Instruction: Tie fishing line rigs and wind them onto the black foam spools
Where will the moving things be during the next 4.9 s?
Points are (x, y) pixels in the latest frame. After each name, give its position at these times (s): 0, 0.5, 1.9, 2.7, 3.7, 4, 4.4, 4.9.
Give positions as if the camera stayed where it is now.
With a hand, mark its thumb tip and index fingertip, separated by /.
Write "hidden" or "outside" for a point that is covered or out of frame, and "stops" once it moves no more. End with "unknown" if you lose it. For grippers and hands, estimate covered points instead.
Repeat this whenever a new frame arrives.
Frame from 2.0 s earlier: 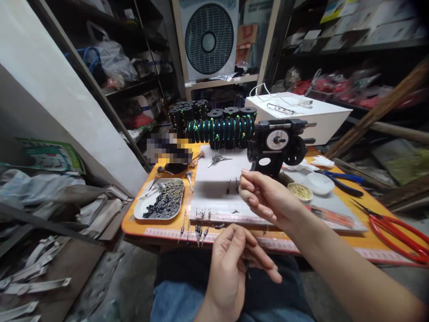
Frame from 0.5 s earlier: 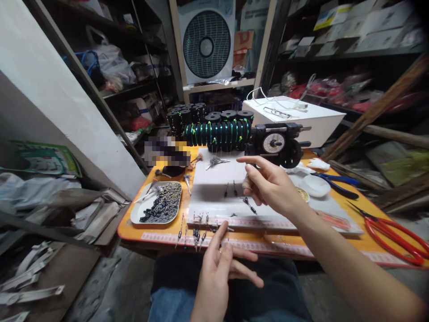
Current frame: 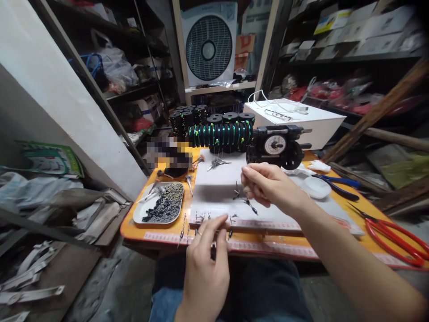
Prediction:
fishing line rig with black sinker: hidden hidden (249, 212) (247, 269) (248, 289) (251, 286) (252, 283) hidden
left hand: (222, 232)/(228, 217) (256, 229)/(275, 262) (249, 210)/(250, 212) (240, 239)/(254, 256) (239, 258)/(254, 278) (234, 255)/(252, 280) (237, 255)/(249, 276) (241, 212)/(240, 201)
right hand: (242, 167)/(245, 185) (249, 179)/(260, 201) (247, 187)/(238, 202) (245, 182)/(259, 202) (249, 184)/(260, 204) (250, 184)/(261, 204) (251, 183)/(263, 203) (248, 184)/(240, 200)

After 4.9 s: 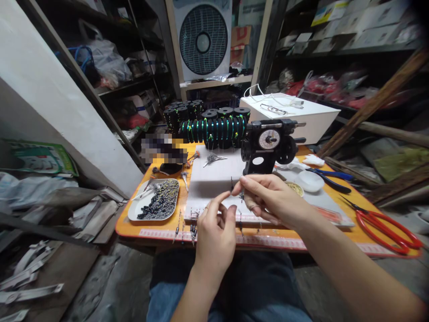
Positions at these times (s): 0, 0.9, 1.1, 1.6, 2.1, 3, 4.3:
fishing line rig with black sinker: (238, 199) (247, 253) (248, 260) (233, 242) (237, 236) hidden hidden
left hand: (235, 206)/(234, 196) (240, 228)/(249, 247) (242, 232)/(251, 248) (228, 218)/(240, 223) (233, 223)/(237, 235) (249, 206)/(253, 203) (257, 253)/(272, 238)
right hand: (241, 179)/(233, 195) (237, 177)/(245, 196) (238, 176)/(246, 196) (239, 174)/(246, 195) (237, 176)/(230, 192) (251, 173)/(255, 196) (248, 182)/(241, 200)

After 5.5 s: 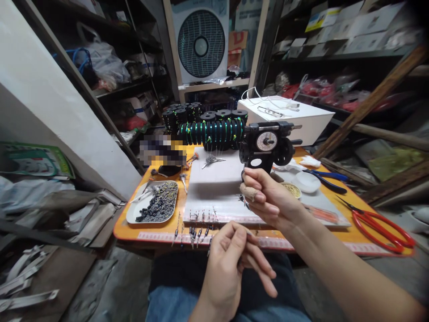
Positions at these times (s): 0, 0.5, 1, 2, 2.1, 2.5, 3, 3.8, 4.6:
fishing line rig with black sinker: (245, 241) (243, 261) (243, 267) (246, 276) (246, 276) (235, 230) hidden hidden hidden
fishing line rig with black sinker: hidden hidden hidden hidden hidden hidden (243, 202) (252, 263) (252, 263)
left hand: (244, 227)/(257, 245) (235, 235)/(251, 255) (237, 242)/(254, 263) (235, 246)/(252, 269) (236, 245)/(252, 269) (242, 237)/(237, 221) (244, 201)/(250, 212) (242, 232)/(256, 250) (251, 242)/(252, 251)
right hand: (244, 167)/(261, 188) (242, 172)/(255, 191) (244, 172)/(258, 191) (246, 171)/(260, 191) (246, 170)/(260, 190) (242, 177)/(233, 188) (245, 172)/(252, 193) (242, 174)/(252, 193) (246, 172)/(254, 192)

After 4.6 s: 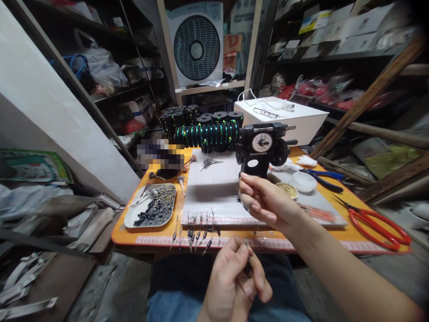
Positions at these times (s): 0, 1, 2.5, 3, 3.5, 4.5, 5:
fishing line rig with black sinker: hidden (241, 209) (245, 218) (256, 232) (248, 259) (249, 278) (249, 284)
left hand: (247, 243)/(249, 253) (243, 217)/(242, 200) (239, 223)/(245, 209) (255, 224)/(262, 247) (245, 241)/(267, 267) (237, 258)/(259, 280) (240, 261)/(265, 286)
right hand: (240, 174)/(249, 194) (247, 176)/(249, 198) (248, 185)/(240, 198) (247, 181)/(261, 206) stops

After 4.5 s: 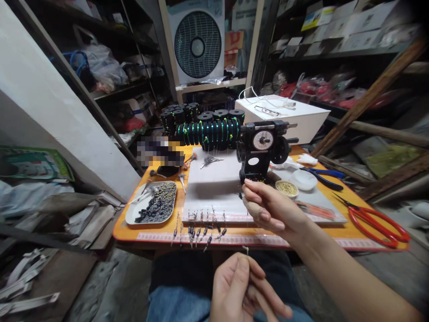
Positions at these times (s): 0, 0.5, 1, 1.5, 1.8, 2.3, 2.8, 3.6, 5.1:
fishing line rig with black sinker: (249, 273) (249, 279) (252, 281) (238, 229) hidden hidden hidden hidden hidden
fishing line rig with black sinker: hidden hidden hidden hidden (243, 198) (253, 248) (256, 255) (240, 243) hidden
fishing line rig with black sinker: hidden hidden hidden hidden hidden hidden hidden (239, 196) (260, 274)
left hand: (237, 254)/(259, 275) (240, 256)/(264, 281) (243, 261)/(263, 290) (236, 233)/(230, 219) (245, 198)/(250, 198) (250, 226)/(260, 242) (247, 236)/(260, 253) (238, 251)/(226, 223) (256, 259)/(284, 294)
right hand: (244, 181)/(257, 202) (246, 180)/(259, 201) (248, 179)/(262, 200) (242, 183)/(233, 195) (244, 182)/(235, 195) (248, 175)/(258, 193) (246, 177)/(256, 195) (232, 172)/(233, 182) (252, 183)/(263, 206)

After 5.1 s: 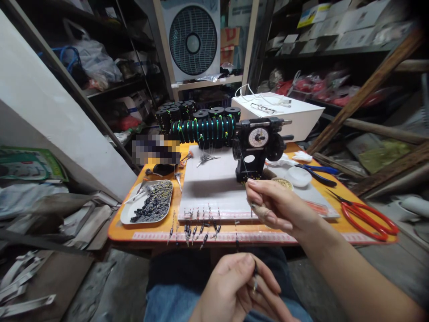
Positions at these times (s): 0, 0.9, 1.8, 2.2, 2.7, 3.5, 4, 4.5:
fishing line rig with black sinker: hidden (245, 202) (247, 261) (252, 273) (256, 275) hidden hidden hidden
fishing line rig with black sinker: hidden hidden hidden hidden hidden (254, 200) (256, 215) (251, 260)
left hand: (251, 255)/(278, 289) (246, 195)/(252, 202) (243, 239)/(257, 252) (240, 246)/(256, 265) (244, 250)/(257, 271) (250, 208)/(250, 189) (251, 206)/(254, 222) (246, 231)/(256, 250)
right hand: (247, 180)/(258, 203) (244, 184)/(228, 192) (244, 174)/(259, 195) (246, 174)/(260, 195) (247, 173)/(262, 194) (256, 169)/(239, 183) (245, 174)/(260, 196) (242, 177)/(256, 197)

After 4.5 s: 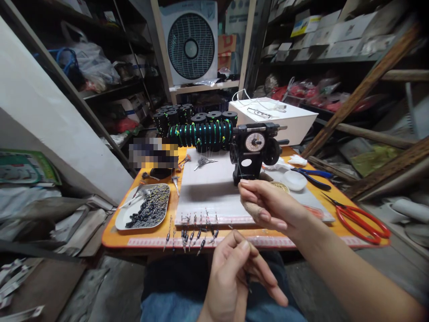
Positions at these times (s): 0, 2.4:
left hand: (243, 237)/(253, 256) (169, 187)/(178, 188)
right hand: (239, 182)/(253, 202) (208, 108)/(213, 129)

